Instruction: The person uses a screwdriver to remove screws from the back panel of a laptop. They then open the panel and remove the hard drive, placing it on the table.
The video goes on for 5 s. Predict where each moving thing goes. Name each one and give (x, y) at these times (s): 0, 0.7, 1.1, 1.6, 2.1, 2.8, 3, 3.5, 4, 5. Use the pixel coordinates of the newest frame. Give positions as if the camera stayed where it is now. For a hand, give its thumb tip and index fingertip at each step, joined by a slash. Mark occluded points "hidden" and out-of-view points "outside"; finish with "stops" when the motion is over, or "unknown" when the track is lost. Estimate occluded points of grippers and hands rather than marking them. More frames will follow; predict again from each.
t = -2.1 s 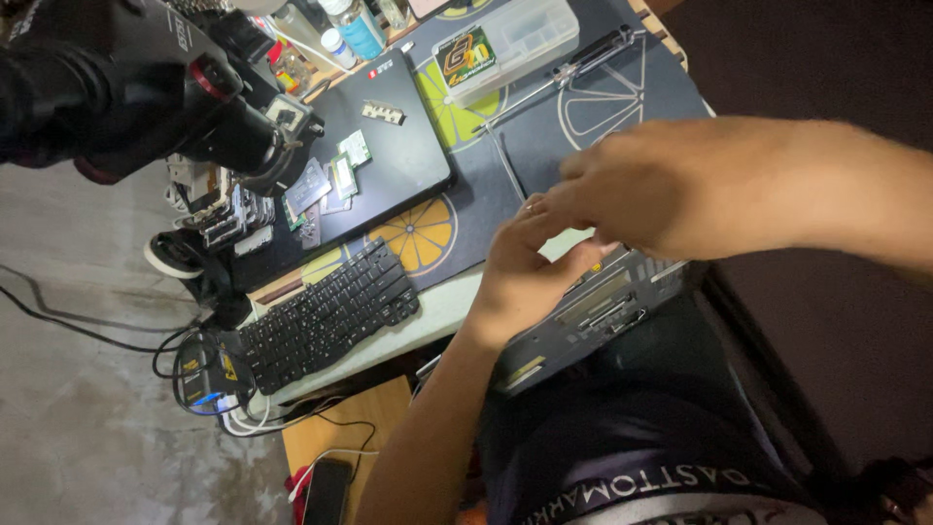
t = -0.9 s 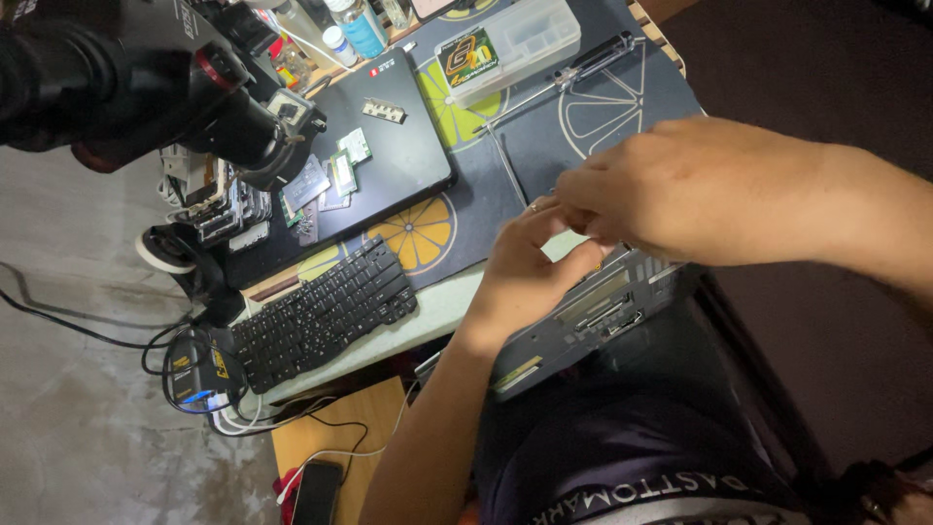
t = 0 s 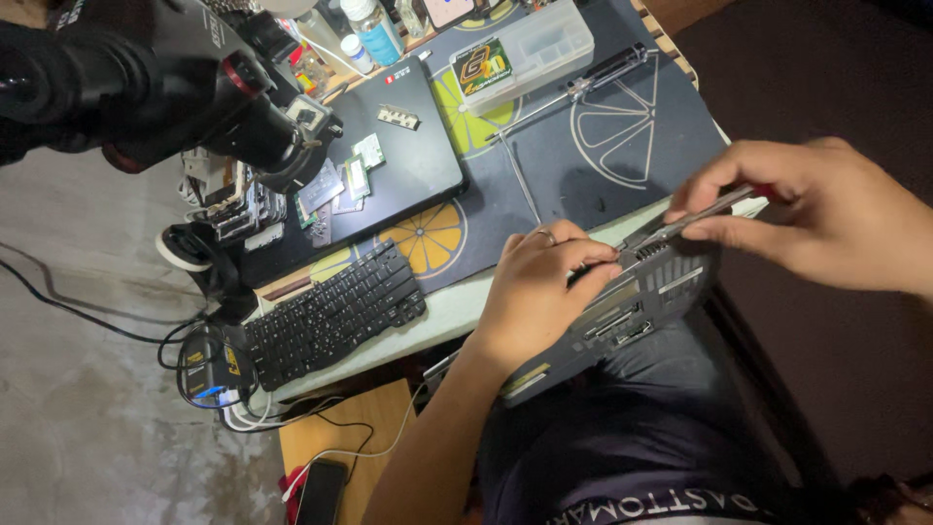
gray laptop: (590, 324) (600, 313) (581, 319) (566, 329) (563, 309) (558, 300) (559, 299) (558, 298) (555, 314) (553, 314)
small red-capped screwdriver: (692, 219) (720, 218) (650, 253) (665, 246) (693, 217) (531, 138) stops
thin metal pry tool: (520, 178) (520, 178) (520, 178) (520, 178) (520, 178) (520, 178) (520, 178) (515, 180) (630, 188) (595, 196)
left hand: (617, 273)/(612, 260) (585, 262)/(577, 254) (342, 232)/(338, 226) (408, 265)/(404, 254) (570, 328)/(545, 304) (575, 319)/(559, 296) (574, 316)/(554, 295) (572, 312)/(547, 286) (571, 318)/(548, 287) (572, 323)/(547, 289)
right hand: (702, 231)/(694, 211) (708, 222)/(735, 219) (644, 261)/(670, 258) (661, 245)/(690, 248) (692, 218)/(711, 211) (545, 140)/(552, 133) (527, 171)/(511, 164) (518, 169)/(507, 160) (604, 238)/(593, 242) (590, 232)/(589, 234)

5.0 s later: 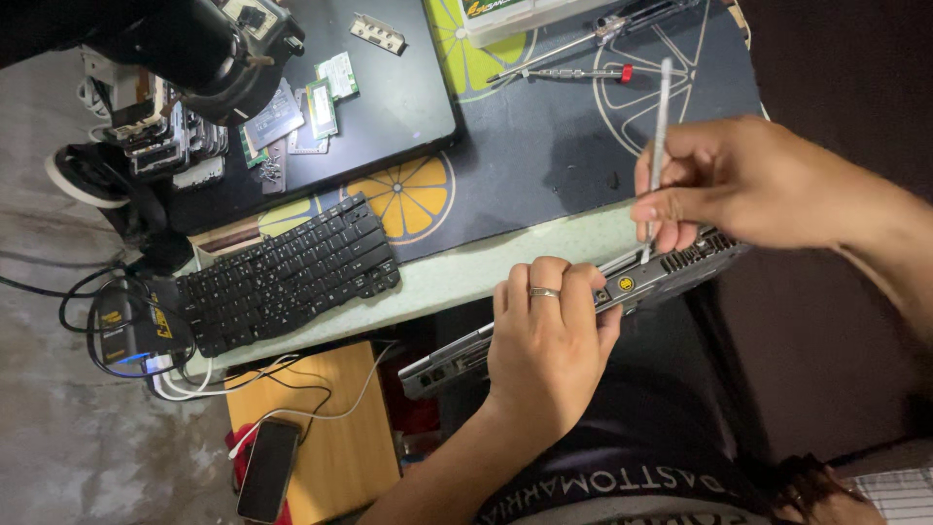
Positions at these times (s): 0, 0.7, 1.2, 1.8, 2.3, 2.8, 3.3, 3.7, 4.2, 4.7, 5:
gray laptop: (595, 306) (587, 313) (591, 316) (583, 314) (581, 314) (586, 331) (586, 329) (588, 337) (586, 316) (590, 336) (588, 345)
thin metal pry tool: (657, 160) (636, 175) (687, 181) (617, 190) (633, 207) (641, 197) (675, 212) (705, 226) (658, 160) (645, 149) (628, 152)
left hand: (613, 316)/(596, 279) (615, 316)/(590, 278) (611, 320)/(593, 285) (616, 323)/(592, 290) (625, 326)/(582, 276) (625, 260)/(620, 247) (638, 273)/(652, 243) (655, 283)/(678, 242) (625, 244)/(640, 221) (544, 321)/(521, 274) (502, 345)/(493, 287)
right hand: (645, 206)/(639, 207) (622, 227)/(637, 226) (648, 232)/(654, 230) (623, 245)/(627, 251) (623, 240)/(624, 235) (635, 205)/(629, 215) (665, 238)/(662, 243) (692, 223)/(687, 233) (644, 115)/(644, 145) (616, 110)/(628, 139) (601, 130)/(628, 150)

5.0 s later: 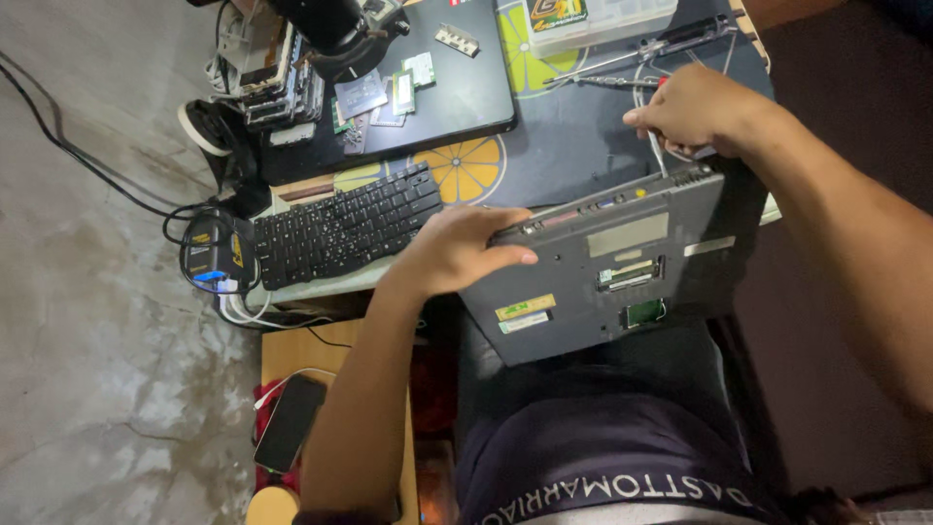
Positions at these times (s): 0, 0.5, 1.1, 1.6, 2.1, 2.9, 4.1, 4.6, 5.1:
gray laptop: (605, 270) (603, 266) (605, 250) (606, 243) (611, 243) (605, 246) (609, 262) (618, 265) (607, 250)
thin metal pry tool: (652, 134) (650, 130) (645, 137) (639, 128) (665, 145) (643, 112) (699, 176) (678, 215) (618, 160)
left hand: (533, 260)/(530, 221) (531, 246)/(531, 206) (577, 239)/(571, 191) (620, 223)/(607, 188) (624, 219)/(613, 177) (621, 233)/(607, 190) (584, 288)/(573, 267) (588, 291)/(572, 271) (579, 284)/(564, 246)
right hand: (631, 121)/(653, 141) (628, 124)/(649, 144) (625, 130)/(652, 155) (622, 121)/(647, 141) (638, 111)/(655, 139) (630, 109)/(638, 112) (685, 193)/(682, 189) (647, 233)/(652, 225) (601, 186)/(638, 185)

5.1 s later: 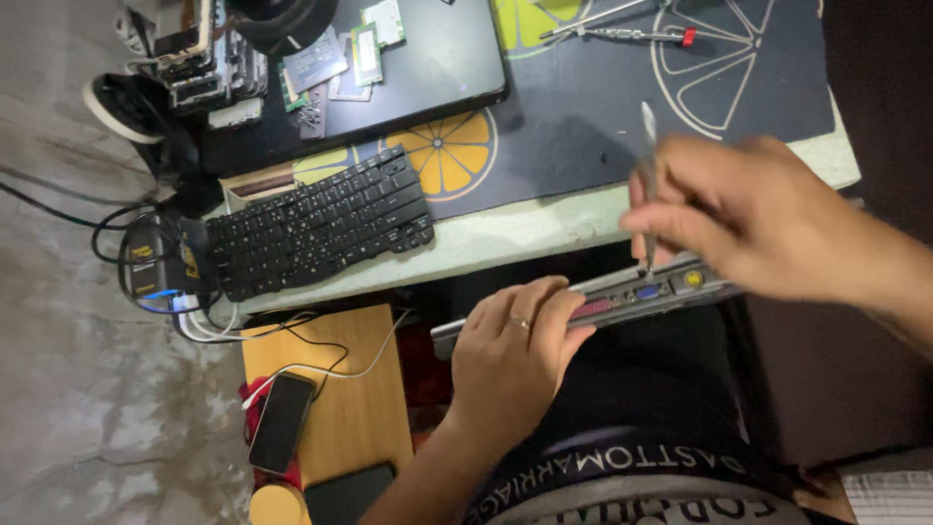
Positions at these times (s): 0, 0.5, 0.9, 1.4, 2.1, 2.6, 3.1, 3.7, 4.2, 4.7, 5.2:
gray laptop: (627, 296) (621, 288) (629, 285) (622, 289) (625, 300) (640, 289) (639, 278) (630, 284) (618, 289) (631, 296) (637, 296)
thin metal pry tool: (649, 190) (619, 167) (612, 174) (610, 172) (635, 126) outside (857, 182) (869, 156) (836, 182) (861, 225) (860, 239)
left hand: (590, 331)/(573, 293) (585, 316)/(567, 273) (588, 311)/(567, 266) (582, 316)/(568, 267) (621, 280)/(612, 234) (674, 224)/(666, 206) (677, 215)/(663, 190) (663, 216)/(660, 177) (740, 181)/(760, 148) (796, 200)/(834, 194) (801, 217)/(813, 212)
right hand: (626, 227)/(673, 223) (598, 158)/(612, 176) (583, 167)/(614, 182) (587, 161)/(613, 180) (612, 121)/(626, 139) outside/(926, 150) (791, 216)/(821, 193) (764, 203)/(798, 192) (740, 234)/(780, 202) (767, 274)/(823, 234) (771, 278)/(802, 245)

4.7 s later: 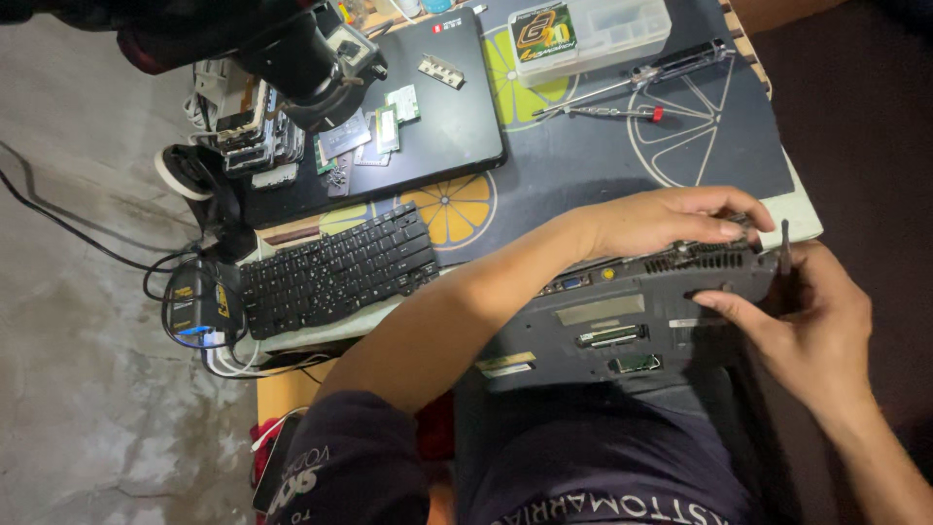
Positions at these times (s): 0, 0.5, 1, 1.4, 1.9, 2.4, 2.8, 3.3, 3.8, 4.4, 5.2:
gray laptop: (605, 321) (609, 320) (609, 313) (609, 312) (610, 312) (605, 312) (602, 314) (605, 327) (578, 316) (610, 299) (585, 287)
thin metal pry tool: (786, 251) (786, 263) (786, 270) (789, 275) (795, 281) (781, 263) (771, 249) (853, 315) (730, 302) (853, 255) (786, 156)
left hand: (733, 234)/(768, 228) (739, 247)/(753, 244) (743, 254)/(749, 248) (739, 236)/(746, 239) (737, 233)/(743, 236) (732, 220)/(737, 227) (744, 231)/(749, 235) (754, 257)/(757, 255) (640, 203)/(662, 211) (529, 265)/(514, 193) (457, 302)/(433, 270)
right hand: (716, 297)/(759, 261) (718, 299)/(743, 270) (715, 295)/(748, 265) (714, 296)/(748, 276) (716, 298)/(757, 293) (713, 306)/(753, 297) (718, 292)/(752, 251) (776, 310)/(774, 293) (722, 319)/(701, 316) (783, 278)/(757, 290) (730, 164)/(715, 196)

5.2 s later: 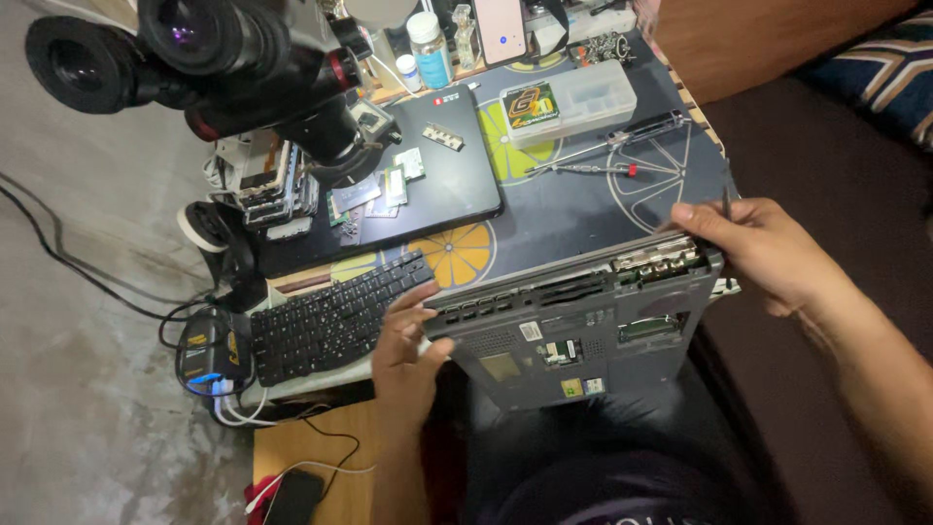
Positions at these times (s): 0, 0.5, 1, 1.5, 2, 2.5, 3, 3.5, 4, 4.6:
gray laptop: (571, 324) (573, 323) (570, 317) (562, 312) (572, 311) (577, 318) (589, 315) (588, 322) (586, 329) (584, 343)
thin metal pry tool: (726, 204) (750, 267) (723, 215) (674, 215) (686, 214) (691, 211) (721, 208) (712, 209) (711, 218) (713, 227)
left hand: (456, 344)/(433, 315) (586, 336)/(565, 282) (587, 320)/(567, 283) (600, 337)/(571, 312) (605, 359)/(586, 340) (620, 371)/(589, 354) (626, 377)/(591, 361) (626, 387)/(591, 364) (597, 392)/(595, 355) (618, 403)/(595, 365)
right hand: (682, 212)/(674, 239) (710, 262)/(707, 237) (681, 245)/(678, 225) (647, 230)/(656, 246) (650, 225)/(654, 235) (652, 229)/(658, 242) (677, 226)/(679, 257) (674, 233)/(676, 247) (672, 239)/(675, 248) (669, 250)/(669, 255)

